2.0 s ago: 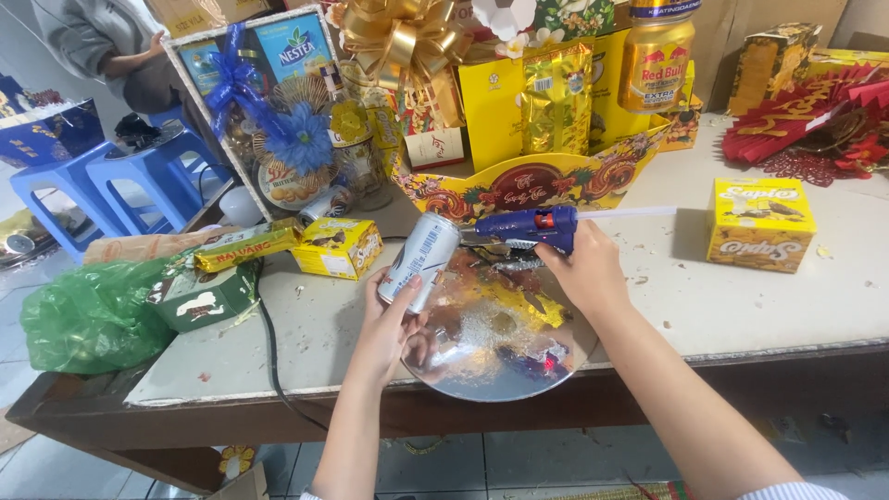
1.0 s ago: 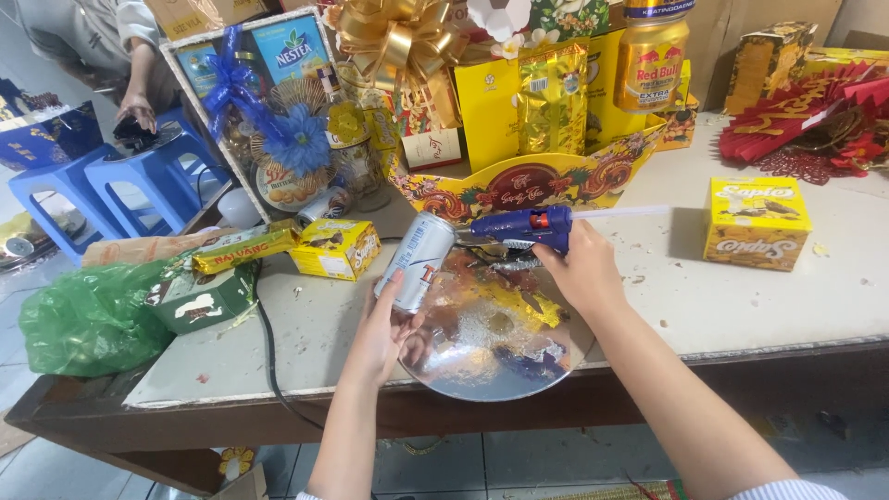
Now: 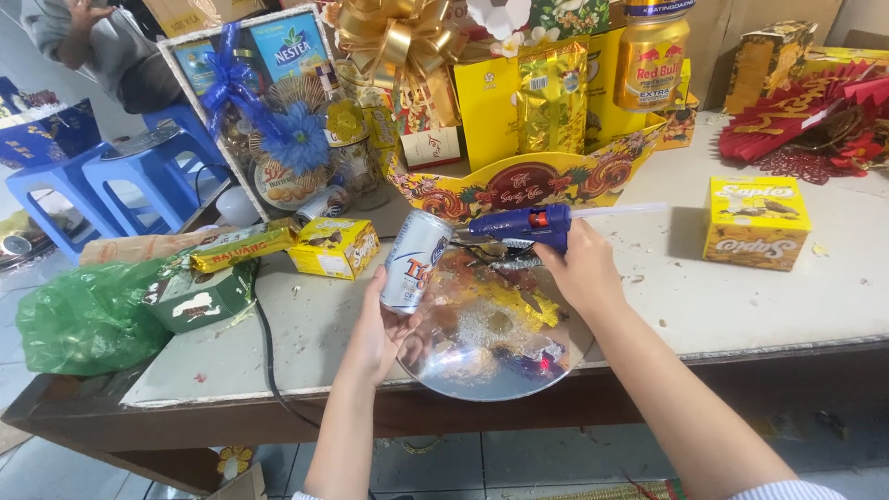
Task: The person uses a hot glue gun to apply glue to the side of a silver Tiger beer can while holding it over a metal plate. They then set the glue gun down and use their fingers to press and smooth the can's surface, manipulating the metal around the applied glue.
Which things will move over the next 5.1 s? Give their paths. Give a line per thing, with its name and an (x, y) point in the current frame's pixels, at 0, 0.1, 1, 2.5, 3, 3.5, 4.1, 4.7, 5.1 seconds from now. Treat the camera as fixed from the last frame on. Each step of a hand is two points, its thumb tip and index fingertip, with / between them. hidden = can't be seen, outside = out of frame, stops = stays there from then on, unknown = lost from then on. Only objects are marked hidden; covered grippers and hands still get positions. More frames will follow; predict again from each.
silver Tiger beer can: (414, 260) (414, 260) (415, 261) (379, 257) (354, 273) (348, 262) stops
blue hot glue gun: (529, 226) (530, 226) (536, 221) (560, 189) (558, 193) (545, 199) (552, 195) (710, 182) (586, 216)
left hand: (382, 264)/(425, 284) (381, 265)/(426, 285) (386, 263)/(412, 288) (413, 298)/(364, 260) (382, 301)/(337, 265) (366, 272)/(338, 267) (361, 282)/(351, 271) stops
right hand: (540, 244)/(553, 232) (541, 245)/(553, 231) (517, 240)/(541, 226) (547, 215)/(570, 214) (548, 216)/(572, 212) (535, 227)/(560, 220) (544, 220)/(564, 211) (662, 214)/(670, 227) (583, 255)/(585, 242)

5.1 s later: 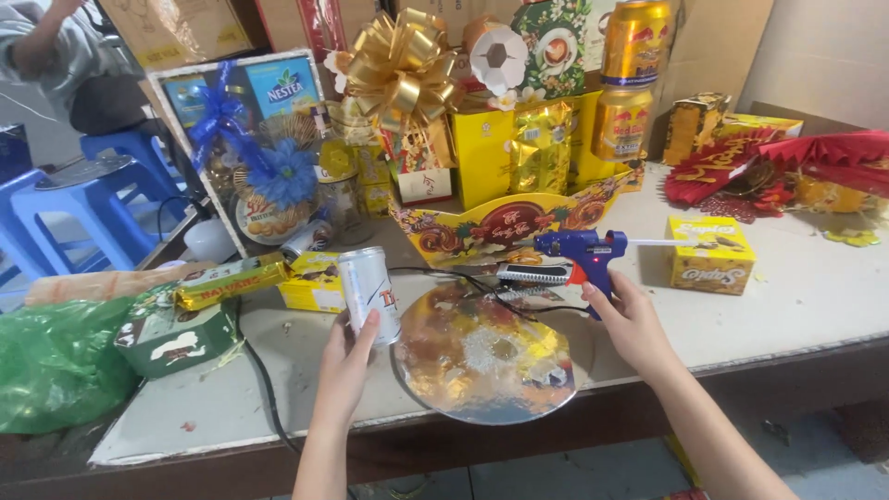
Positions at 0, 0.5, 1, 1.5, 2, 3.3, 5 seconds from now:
blue hot glue gun: (585, 250) (573, 258) (537, 295) (540, 299) (540, 305) (536, 315) (539, 305)
left hand: (376, 316)/(364, 303) (360, 313)/(356, 298) (392, 306)/(349, 304) (386, 302)/(349, 310) (381, 308)/(351, 314) (378, 310)/(353, 314) (402, 330)/(359, 296)
right hand: (586, 285)/(583, 274) (584, 288)/(588, 275) (565, 308)/(567, 300) (570, 301)/(568, 302) (566, 301)/(567, 305) (543, 305)/(543, 299) unknown

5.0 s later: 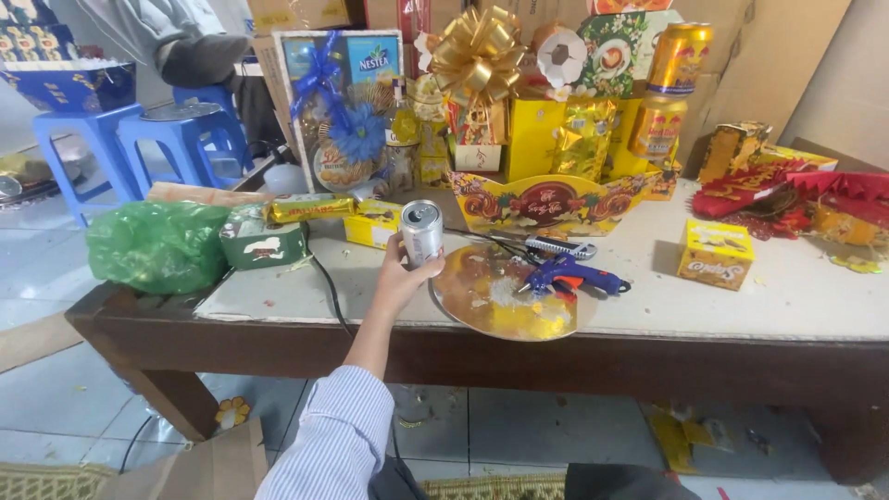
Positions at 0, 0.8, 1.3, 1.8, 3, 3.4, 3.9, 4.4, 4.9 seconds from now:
silver Tiger beer can: (422, 235) (431, 231) (463, 156) (477, 172) (468, 175) (468, 172) (470, 174) stops
left hand: (444, 262)/(411, 234) (457, 254)/(408, 234) (474, 183)/(444, 154) (465, 196)/(462, 151) (460, 189)/(460, 153) stops

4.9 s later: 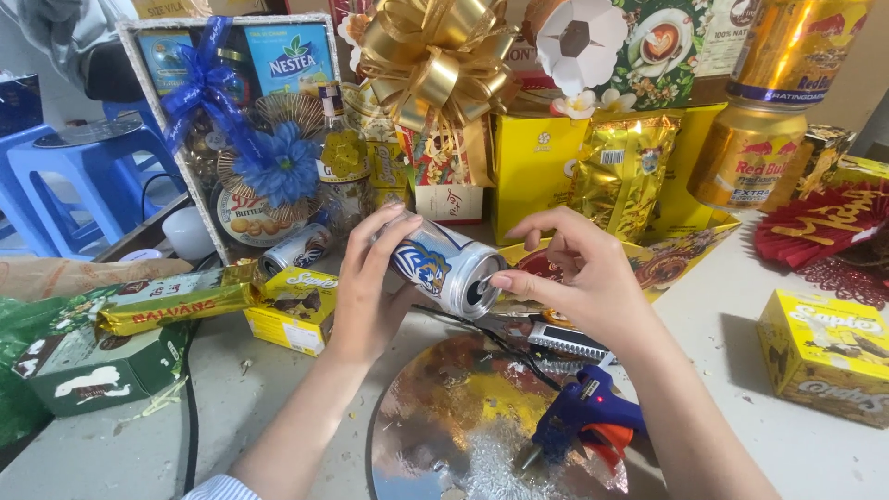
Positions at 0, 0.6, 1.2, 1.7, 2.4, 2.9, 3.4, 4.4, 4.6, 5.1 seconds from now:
silver Tiger beer can: (439, 265) (425, 253) (428, 255) (428, 256) (439, 252) (434, 250) (429, 224) (440, 246) stops
left hand: (422, 273)/(416, 219) (406, 265)/(405, 216) (410, 266)/(414, 223) (412, 274)/(413, 225) (424, 275)/(409, 220) (414, 273)/(412, 223) (437, 268)/(386, 212) (424, 273)/(405, 229) (422, 272)/(404, 229) (427, 267)/(395, 216)
right hand: (499, 280)/(511, 242) (500, 265)/(497, 251) (506, 267)/(500, 255) (505, 265)/(503, 255) (507, 258)/(507, 247) (511, 257)/(512, 248) (530, 227)/(529, 213) (519, 248)/(522, 247) (518, 247)/(522, 248) (512, 245)/(516, 230)

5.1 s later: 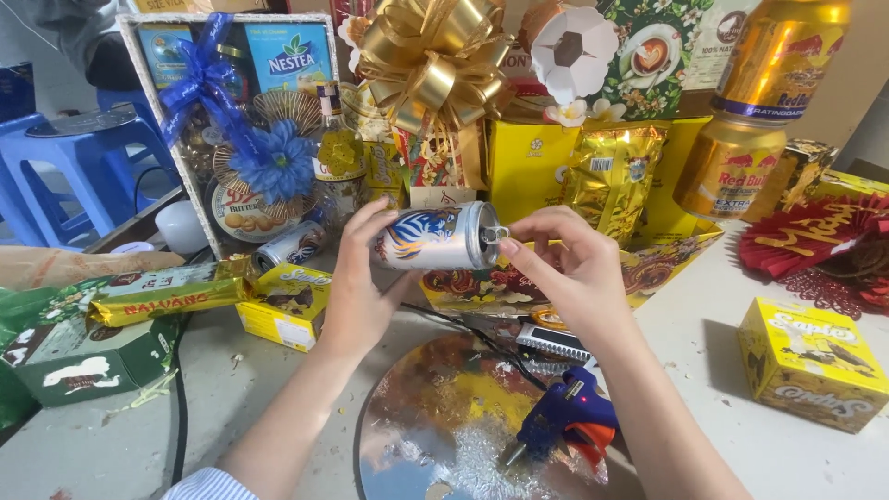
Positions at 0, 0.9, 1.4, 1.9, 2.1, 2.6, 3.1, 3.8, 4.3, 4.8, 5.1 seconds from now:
left hand: (422, 266)/(391, 214) (432, 269)/(396, 219) (432, 280)/(397, 232) (422, 276)/(398, 238) (424, 277)/(399, 237) (427, 284)/(409, 241) (439, 282)/(397, 226) (426, 275)/(394, 219) (415, 268)/(392, 223) (410, 267)/(392, 231) (417, 269)/(399, 233)
right hand: (505, 246)/(509, 231) (526, 225)/(520, 218) (529, 223)/(525, 209) (619, 258)/(610, 246) (658, 407)/(649, 384) (658, 477)/(654, 436) (556, 232)/(555, 216) (516, 239)/(518, 219) (511, 248)/(510, 233) (507, 261)/(505, 253) (515, 259)/(516, 257)

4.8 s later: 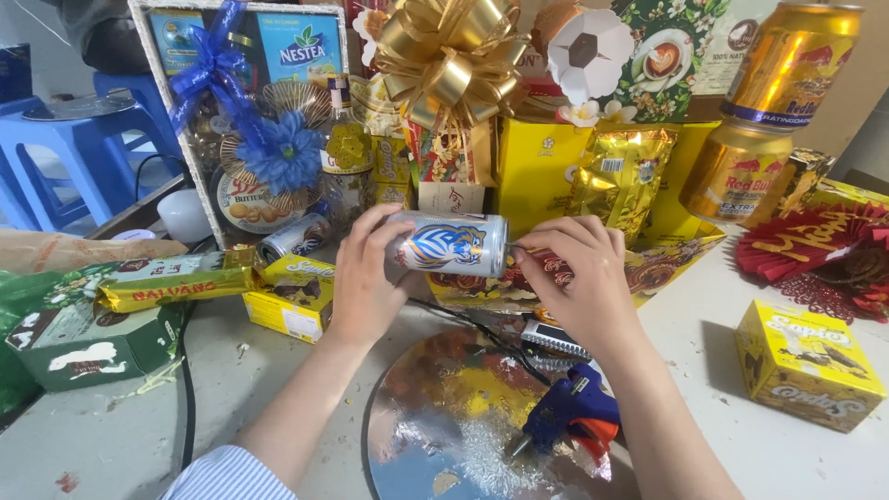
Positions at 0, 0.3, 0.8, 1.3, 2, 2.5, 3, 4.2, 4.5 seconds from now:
silver Tiger beer can: (444, 244) (451, 244) (456, 228) (469, 213) (456, 233) (455, 231) (451, 237) (470, 222) (485, 200)
left hand: (420, 262)/(406, 225) (428, 264)/(414, 227) (431, 250)/(403, 204) (427, 242)/(400, 206) (438, 251)/(408, 209) (433, 249)/(401, 231) (417, 236)/(386, 226) (390, 231)/(397, 217) (396, 234)/(387, 213)
right hand: (520, 257)/(518, 249) (528, 256)/(529, 254) (528, 251)/(525, 249) (540, 238)/(536, 234) (528, 251)/(523, 245) (527, 252)/(522, 247) (526, 252)/(521, 249) (545, 240)/(540, 233) (553, 227)/(555, 228)

